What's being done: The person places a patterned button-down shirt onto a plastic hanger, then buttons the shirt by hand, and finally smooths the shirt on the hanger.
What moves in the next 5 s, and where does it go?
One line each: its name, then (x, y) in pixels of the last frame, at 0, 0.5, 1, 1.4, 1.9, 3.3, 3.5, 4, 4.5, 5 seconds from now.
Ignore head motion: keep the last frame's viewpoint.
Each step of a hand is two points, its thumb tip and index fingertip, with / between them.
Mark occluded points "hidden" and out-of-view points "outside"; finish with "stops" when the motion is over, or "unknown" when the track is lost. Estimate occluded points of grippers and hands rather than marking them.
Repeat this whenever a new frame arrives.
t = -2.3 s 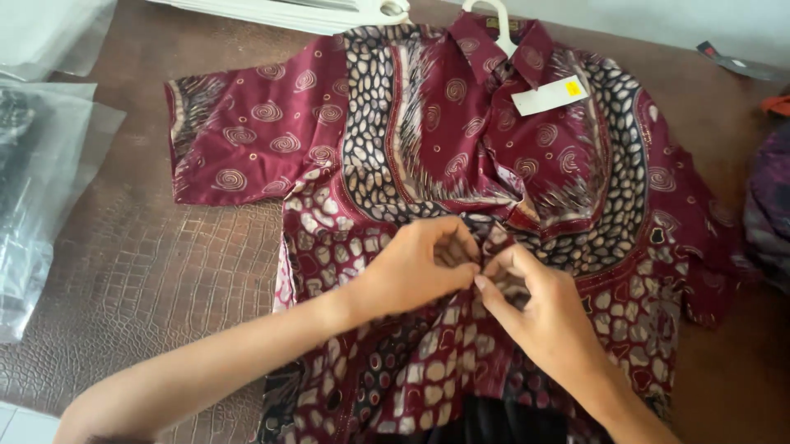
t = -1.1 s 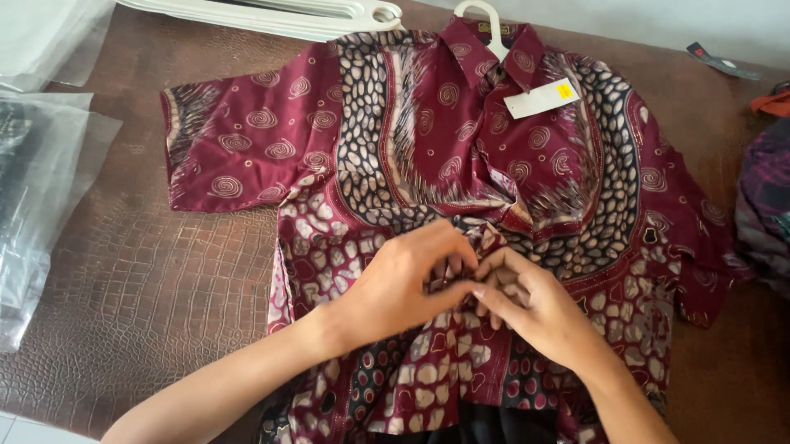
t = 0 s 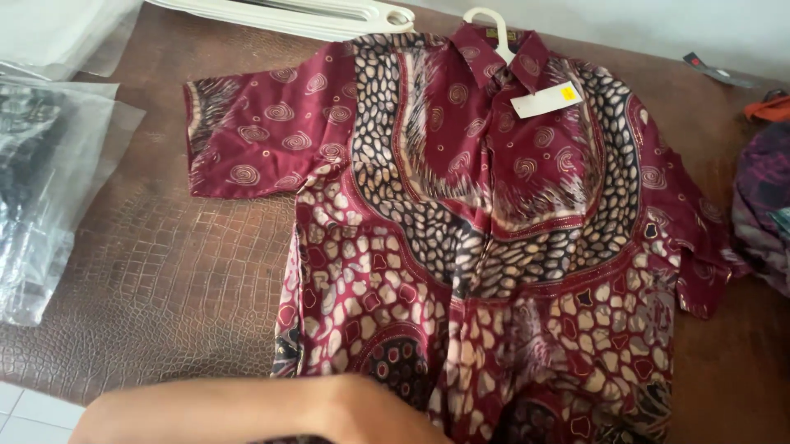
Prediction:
maroon patterned button-down shirt: (481, 234) (483, 238) (482, 224) (484, 218) (484, 235) (475, 231) (474, 228) (470, 238) (464, 233) (484, 236)
left hand: outside (482, 162)/(509, 142) (484, 107)/(493, 84) (493, 105)/(490, 73) (476, 103)/(473, 73) (398, 123)/(395, 80) (383, 124)/(382, 82) (343, 107)/(331, 68) (404, 153)/(395, 104) (429, 285)/(435, 284)

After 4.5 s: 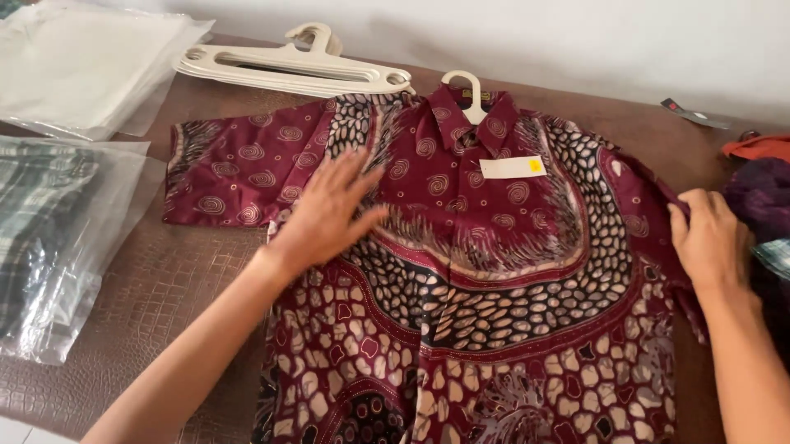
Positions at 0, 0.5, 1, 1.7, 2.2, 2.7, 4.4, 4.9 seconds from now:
maroon patterned button-down shirt: (463, 271) (451, 281) (457, 297) (447, 291) (447, 298) (451, 297) (448, 281) (452, 288)
left hand: (378, 204)/(370, 161) (398, 329)/(403, 328) (360, 425)/(359, 335) outside unknown
right hand: (677, 210)/(691, 214) (514, 333)/(507, 318) (468, 387)/(438, 355) (437, 392)/(405, 361) outside outside unknown

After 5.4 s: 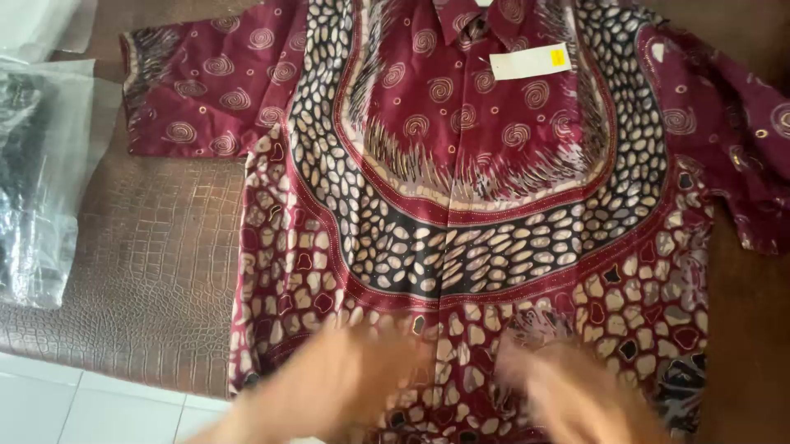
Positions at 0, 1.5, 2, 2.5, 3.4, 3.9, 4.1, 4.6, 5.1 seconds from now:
maroon patterned button-down shirt: (463, 210) (455, 201) (453, 208) (451, 193) (450, 180) stops
yellow and white clothing tag: (530, 62) (530, 62) (530, 62) (530, 62) (524, 44) (533, 20) (452, 75) (478, 77) (478, 77)
left hand: (392, 335)/(407, 292) (311, 83)/(293, 21) (450, 53)/outside (485, 68)/outside (478, 67)/(477, 9) (453, 46)/(473, 13) (447, 22)/outside (484, 63)/(481, 20) (485, 66)/(483, 23)

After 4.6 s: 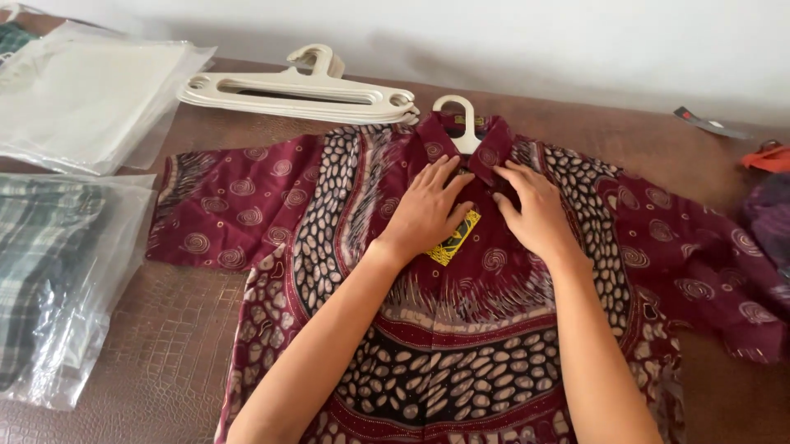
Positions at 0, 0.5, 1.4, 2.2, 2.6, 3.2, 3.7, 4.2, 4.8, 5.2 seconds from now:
maroon patterned button-down shirt: (444, 302) (446, 293) (455, 275) (454, 283) (456, 283) (442, 307) (445, 309) (444, 303) (432, 305) (433, 303)
white plastic hanger: (467, 142) (469, 145) (477, 125) (481, 122) (486, 103) (464, 140) (464, 140) (464, 140) (464, 140) (453, 146)
left hand: (472, 204)/(470, 173) (473, 207)/(472, 174) (502, 228)/(489, 179) (497, 248)/(488, 187) (506, 259)/(495, 195) (350, 179)/(327, 139) (317, 176)/(297, 137) (310, 166)/(289, 127) (483, 283)/(481, 225) (482, 282)/(480, 223)
right hand: (499, 193)/(501, 166) (463, 121)/(476, 106) (482, 73)/(488, 74) (506, 69)/(505, 70) (460, 135)/(458, 127) (513, 188)/(534, 153) (609, 207)/(628, 172) (652, 209)/(666, 174) (486, 134)/(500, 125) (472, 145)/(493, 140)

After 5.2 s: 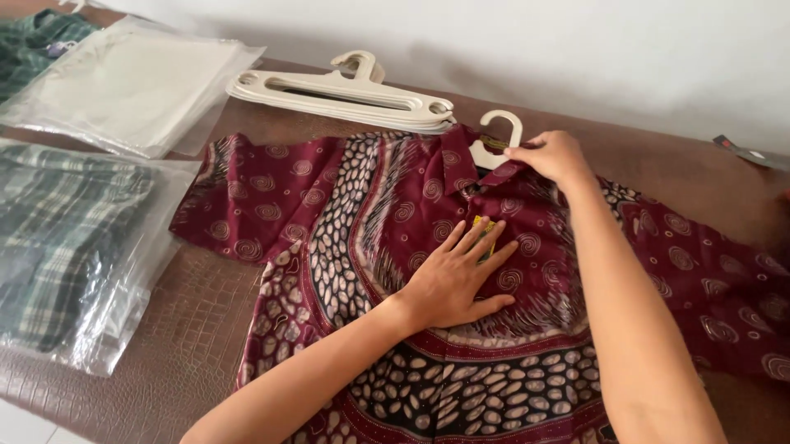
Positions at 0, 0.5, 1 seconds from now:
maroon patterned button-down shirt: (457, 314) (461, 325) (470, 334)
white plastic hanger: (489, 157) (496, 170) (505, 164)
left hand: (511, 299)/(512, 237) (510, 311)/(509, 251) (508, 316)/(512, 264)
right hand: (506, 154)/(528, 149) (515, 155)/(522, 133) (517, 124)/(535, 102)

